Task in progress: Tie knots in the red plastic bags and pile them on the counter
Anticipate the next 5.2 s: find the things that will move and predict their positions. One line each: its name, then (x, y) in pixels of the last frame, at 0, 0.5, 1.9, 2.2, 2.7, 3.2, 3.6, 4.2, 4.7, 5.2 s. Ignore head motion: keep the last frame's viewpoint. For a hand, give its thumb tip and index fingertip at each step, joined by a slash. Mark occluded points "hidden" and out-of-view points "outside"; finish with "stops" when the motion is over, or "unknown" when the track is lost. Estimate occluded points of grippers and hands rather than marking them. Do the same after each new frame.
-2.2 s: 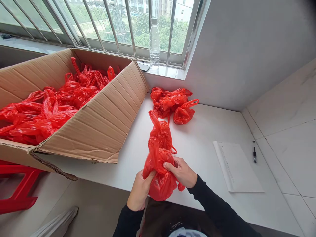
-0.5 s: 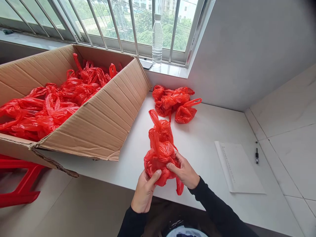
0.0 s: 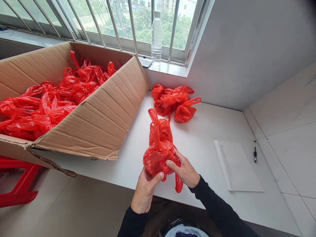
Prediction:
knotted red plastic bag: (159, 160) (158, 160) (141, 129) (142, 113) (146, 92) (149, 91) (149, 91) (149, 91) (149, 92) (157, 97)
knotted red plastic bag: hidden hidden hidden hidden hidden (169, 96) (163, 112) (162, 129) (171, 123) (167, 124)
bunch of red plastic bags: (170, 98) (170, 98) (167, 93) (170, 96) (171, 98) (170, 95) (170, 95) (176, 105) (191, 104) (191, 104)
knotted red plastic bag: (184, 113) (184, 113) (184, 113) (187, 113) (192, 112) (194, 113) (194, 113) (202, 118) (217, 124) (217, 124)
left hand: (161, 170)/(157, 157) (161, 169)/(157, 161) (141, 131)/(138, 129) (142, 114)/(142, 113) (147, 99)/(146, 94) (147, 119)/(148, 114) (164, 129)/(148, 111) (168, 134)/(158, 125) (174, 132)/(163, 120) (166, 131)/(161, 123)
right hand: (168, 161)/(164, 153) (164, 167)/(164, 161) (149, 102)/(148, 95) (156, 106)/(157, 102) (162, 98)/(165, 93) (172, 84)/(171, 85) (175, 99)/(173, 101) (180, 115)/(181, 106) (152, 99)/(153, 90) (166, 102)/(166, 98)

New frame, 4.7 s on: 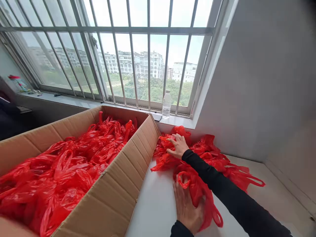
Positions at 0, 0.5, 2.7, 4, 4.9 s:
knotted red plastic bag: (165, 145) (172, 148) (185, 156) stops
knotted red plastic bag: (192, 183) (189, 186) outside outside outside
left hand: (198, 198)/(182, 178) (189, 197)/(180, 183) outside outside outside
right hand: (168, 151)/(168, 141) (181, 153)/(180, 148) unknown

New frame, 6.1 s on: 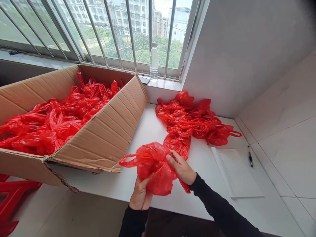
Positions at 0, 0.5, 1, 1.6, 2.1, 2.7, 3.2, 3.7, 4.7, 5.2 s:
knotted red plastic bag: (156, 169) (155, 173) (157, 175) (157, 171) (161, 165) (160, 168) (158, 165) (153, 163) (155, 166) (160, 145)
left hand: (155, 172)/(150, 158) (148, 168)/(149, 160) (148, 173)/(148, 167) (154, 169)/(152, 159) (155, 170)/(155, 164) (156, 168)/(155, 162) (162, 172)/(156, 158) (162, 174)/(156, 159) (144, 147)/(145, 153) (158, 141)/(151, 128)
right hand: (166, 158)/(162, 155) (167, 156)/(162, 155) (163, 154)/(159, 156) (164, 158)/(163, 149) (167, 156)/(165, 150) (165, 168)/(161, 155) (168, 163)/(166, 151) (167, 169)/(167, 151) (172, 169)/(168, 157) (182, 151)/(181, 142)

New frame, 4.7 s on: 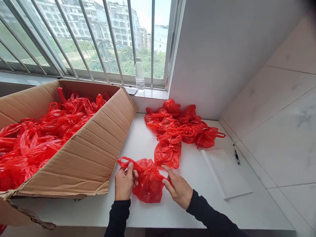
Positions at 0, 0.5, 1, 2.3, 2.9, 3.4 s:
knotted red plastic bag: (148, 180) (150, 157) (150, 157) (150, 157) (154, 153) (160, 161)
knotted red plastic bag: (168, 152) (168, 152) (168, 152) (172, 147) (190, 148) (192, 154)
left hand: (134, 161)/(136, 168) (148, 153)/(140, 140) unknown
right hand: (165, 182)/(160, 168) (173, 160)/(171, 151) (208, 152)/(213, 142) (178, 154)/(171, 146) (195, 154)/(190, 147) (183, 151)/(179, 147)

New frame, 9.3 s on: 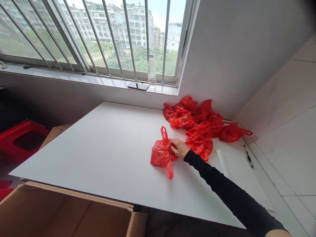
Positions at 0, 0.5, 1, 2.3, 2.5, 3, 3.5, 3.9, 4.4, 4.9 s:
knotted red plastic bag: (163, 153) (169, 161) (178, 167) (181, 183) (181, 175) (175, 170) (174, 167) (170, 167) (171, 170) (173, 171)
right hand: (172, 147)/(168, 146) (179, 162)/(178, 159) (184, 161)/(178, 160) (182, 162)/(181, 164) (185, 157)/(180, 158) (188, 157)/(179, 160) (186, 168)/(179, 161) (184, 178)/(178, 167) (182, 161)/(176, 163) (180, 158)/(177, 163)

